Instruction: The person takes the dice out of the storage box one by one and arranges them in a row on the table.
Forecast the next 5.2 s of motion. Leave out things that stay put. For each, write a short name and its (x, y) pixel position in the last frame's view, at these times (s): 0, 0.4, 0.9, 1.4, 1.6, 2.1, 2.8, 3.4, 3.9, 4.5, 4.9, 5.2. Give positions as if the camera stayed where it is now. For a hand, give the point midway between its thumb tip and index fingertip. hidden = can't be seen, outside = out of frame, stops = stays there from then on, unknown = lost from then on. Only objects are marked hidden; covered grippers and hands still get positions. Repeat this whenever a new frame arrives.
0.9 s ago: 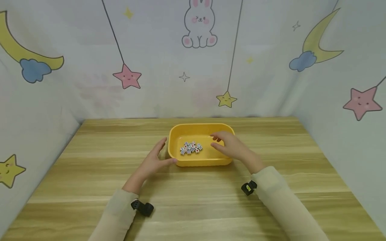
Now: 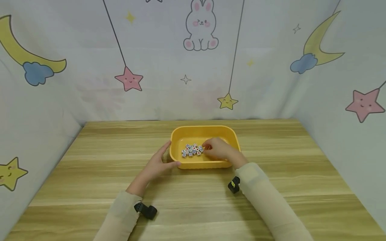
small white die: (201, 149) (201, 149) (202, 150) (202, 150) (205, 148) (236, 127) (243, 137) (243, 140) stops
right hand: (199, 149) (199, 150) (199, 151) (199, 152) (202, 149) (231, 128) (239, 139) (238, 141) (238, 141) (238, 141) (239, 138) (239, 129)

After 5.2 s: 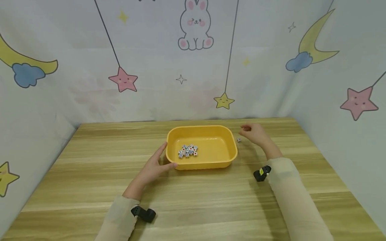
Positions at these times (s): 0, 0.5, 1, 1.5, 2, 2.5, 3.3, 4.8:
small white die: (195, 154) (195, 154) (195, 154) (195, 154) (195, 154) (195, 154) (195, 155) (215, 136)
right hand: (235, 129) (211, 129) (197, 143) (192, 152) (194, 153) (193, 155) (191, 155) (211, 138)

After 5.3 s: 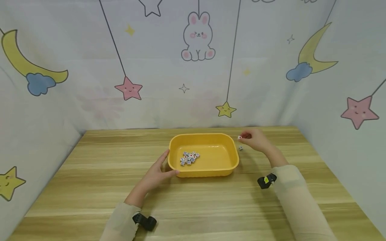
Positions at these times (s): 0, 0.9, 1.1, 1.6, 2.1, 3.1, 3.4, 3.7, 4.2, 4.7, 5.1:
small white die: (239, 137) (247, 144) (246, 145) (245, 147) stops
right hand: (234, 139) (241, 145) (241, 146) (240, 148) (239, 149) (239, 140) (233, 136) (221, 138) (204, 145) (196, 150) (196, 152)

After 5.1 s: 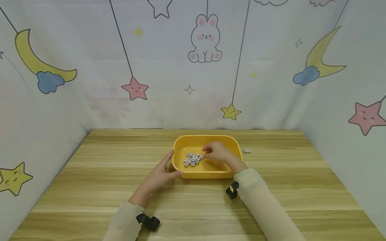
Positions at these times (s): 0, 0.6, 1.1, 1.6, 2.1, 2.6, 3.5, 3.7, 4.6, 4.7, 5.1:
small white die: (201, 157) (201, 157) (201, 157) (201, 158) (202, 158) (207, 154) (236, 141) (239, 142) (256, 146) (256, 147) (254, 149)
right hand: (200, 153) (199, 156) (199, 157) (199, 158) (199, 158) (204, 154) (231, 142) (235, 142) (251, 146) (251, 147) (250, 149)

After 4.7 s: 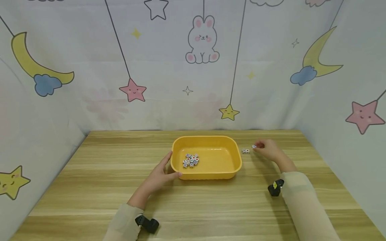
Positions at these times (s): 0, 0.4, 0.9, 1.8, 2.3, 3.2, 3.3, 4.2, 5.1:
right hand: (249, 147) (248, 149) (247, 151) (246, 151) (248, 149) (236, 140) (234, 139) (207, 147) (194, 155)

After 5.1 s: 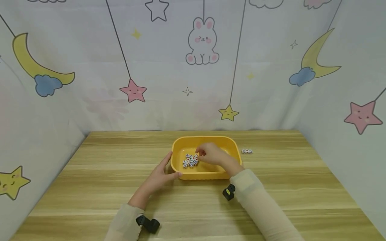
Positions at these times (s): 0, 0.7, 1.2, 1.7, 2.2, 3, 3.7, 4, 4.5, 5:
small white die: (197, 159) (196, 159) (197, 159) (197, 160) (198, 161) (206, 155) (223, 143) (235, 140) (247, 140) (254, 143)
right hand: (194, 155) (194, 160) (194, 160) (194, 160) (194, 162) (203, 156) (219, 144) (230, 141) (242, 142) (249, 144)

